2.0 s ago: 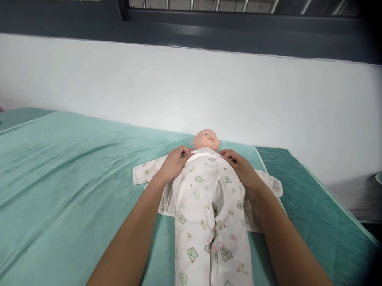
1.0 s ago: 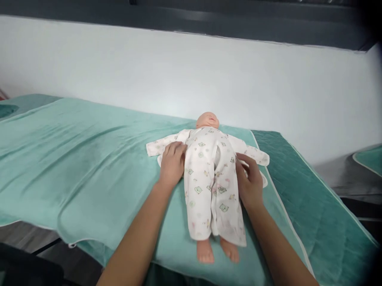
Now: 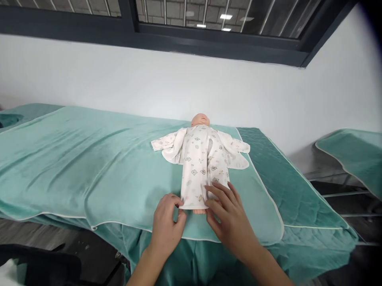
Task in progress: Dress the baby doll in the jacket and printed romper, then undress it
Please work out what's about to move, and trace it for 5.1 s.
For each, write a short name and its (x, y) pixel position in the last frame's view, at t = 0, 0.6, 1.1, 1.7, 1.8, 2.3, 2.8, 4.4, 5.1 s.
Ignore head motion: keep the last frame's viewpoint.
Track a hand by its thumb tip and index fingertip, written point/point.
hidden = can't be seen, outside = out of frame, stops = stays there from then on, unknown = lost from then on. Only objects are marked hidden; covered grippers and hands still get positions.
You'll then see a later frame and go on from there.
white printed romper pants: (203, 165) (206, 160) (206, 166) (204, 165) (202, 165) (203, 156) (203, 161) (205, 162) (206, 165)
left hand: (179, 209)/(183, 206) (212, 199)/(219, 195) (217, 214)/(224, 212) (188, 127)/(188, 127) (191, 124)/(190, 126) (194, 123)/(190, 129) (191, 126)/(192, 128) (193, 154)/(195, 154) (186, 174)/(189, 170)
right hand: (213, 209)/(206, 209) (229, 202)/(225, 199) (237, 217)/(233, 214) (222, 135)/(221, 135) (214, 127)/(214, 128) (210, 126)/(211, 131) (213, 126)/(212, 129) (216, 167)/(210, 163) (230, 177)/(222, 176)

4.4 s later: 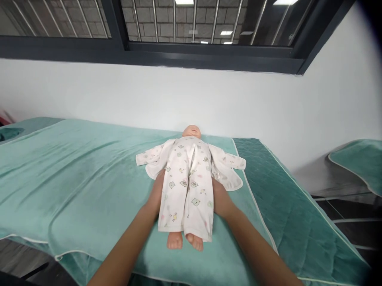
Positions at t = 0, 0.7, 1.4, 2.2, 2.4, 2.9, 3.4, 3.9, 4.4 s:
left hand: (175, 174)/(178, 172) (165, 197)/(169, 192) (164, 249)/(170, 241) (180, 259)/(184, 240) (179, 257)/(187, 242) (162, 236)/(166, 225) (168, 190)/(173, 190) (179, 185)/(183, 181) (169, 188)/(173, 188)
right hand: (200, 190)/(194, 184) (217, 203)/(208, 200) (215, 251)/(207, 247) (200, 257)/(195, 243) (203, 256)/(197, 248) (214, 244)/(209, 231) (211, 196)/(204, 194) (211, 190)/(207, 190) (213, 193)/(207, 194)

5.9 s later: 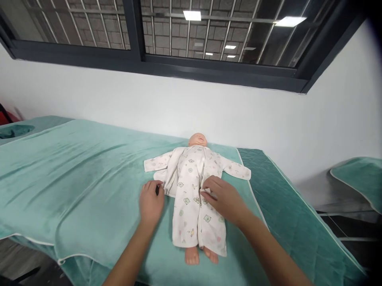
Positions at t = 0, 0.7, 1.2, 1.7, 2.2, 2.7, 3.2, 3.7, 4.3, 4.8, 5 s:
left hand: (161, 186)/(163, 185) (161, 186)/(164, 185) (162, 187)/(164, 186) (162, 186)/(165, 185) (163, 185)/(165, 185) (163, 186)/(165, 185) (163, 186)/(166, 185) (164, 186)/(166, 185) (164, 186)/(166, 185) (160, 176)/(155, 176) (158, 173)/(156, 175)
right hand: (204, 191)/(204, 192) (223, 200)/(220, 200) (243, 178)/(247, 176) (248, 165)/(250, 167) (250, 162)/(253, 164) (251, 164)/(253, 160) (247, 165)/(246, 166) (250, 165)/(249, 169) (239, 167)/(238, 162) (228, 163)/(227, 156) (219, 162)/(216, 155)

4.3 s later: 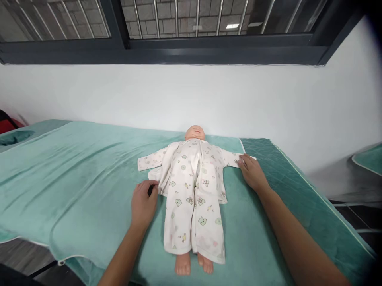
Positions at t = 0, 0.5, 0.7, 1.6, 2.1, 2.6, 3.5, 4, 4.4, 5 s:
white printed baby jacket: (206, 165) (206, 164) (203, 164) (187, 168) (191, 168) (191, 167) (194, 167) stops
left hand: (156, 186)/(159, 185) (152, 176)/(149, 176) (148, 173)/(148, 175) (183, 195)/(181, 184) (190, 192)/(196, 193) (179, 145)/(183, 150) (196, 138)/(196, 140) (196, 140)/(196, 139) (197, 140)/(195, 139) (194, 142)/(199, 141)
right hand: (241, 161)/(240, 155) (227, 158)/(227, 150) (217, 157)/(214, 149) (179, 145)/(180, 147) (197, 137)/(198, 142) (204, 134)/(203, 138) (198, 138)/(198, 143) (199, 139)/(198, 138) (196, 143)/(197, 143) (199, 141)/(198, 144)

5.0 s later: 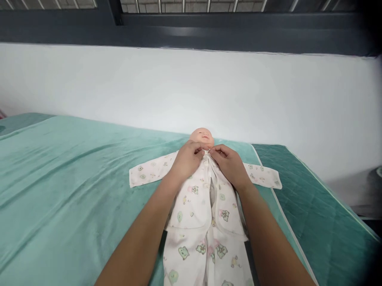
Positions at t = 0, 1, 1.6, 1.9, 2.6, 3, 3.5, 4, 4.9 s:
left hand: (203, 151)/(211, 150) (203, 164)/(205, 166) (207, 162)/(208, 168) (206, 165)/(208, 171) (210, 167)/(210, 172) (207, 167)/(208, 171) (209, 166)/(207, 171) (202, 165)/(204, 165) (217, 187)/(213, 191)
right hand: (211, 150)/(210, 154) (208, 168)/(214, 170) (215, 165)/(212, 164) (210, 169)/(209, 166) (206, 176)/(208, 168) (205, 177)/(205, 160) (212, 167)/(209, 163) (215, 172)/(222, 181) (219, 190)/(228, 204)

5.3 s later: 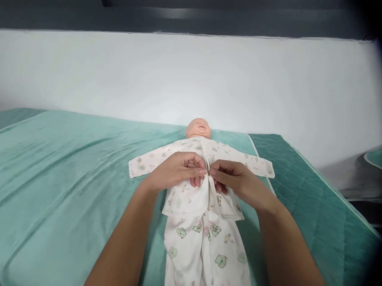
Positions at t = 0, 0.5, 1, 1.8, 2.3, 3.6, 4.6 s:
left hand: (209, 170)/(206, 174) (210, 173)/(207, 173) (212, 174)/(206, 173) (208, 172)/(204, 171) (204, 176)/(203, 171) (204, 180)/(205, 175) (205, 175)/(201, 178)
right hand: (210, 169)/(213, 183) (212, 163)/(212, 179) (212, 163)/(211, 175) (210, 171)/(208, 172) (208, 172)/(207, 173) (209, 169)/(207, 170) (212, 164)/(215, 166)

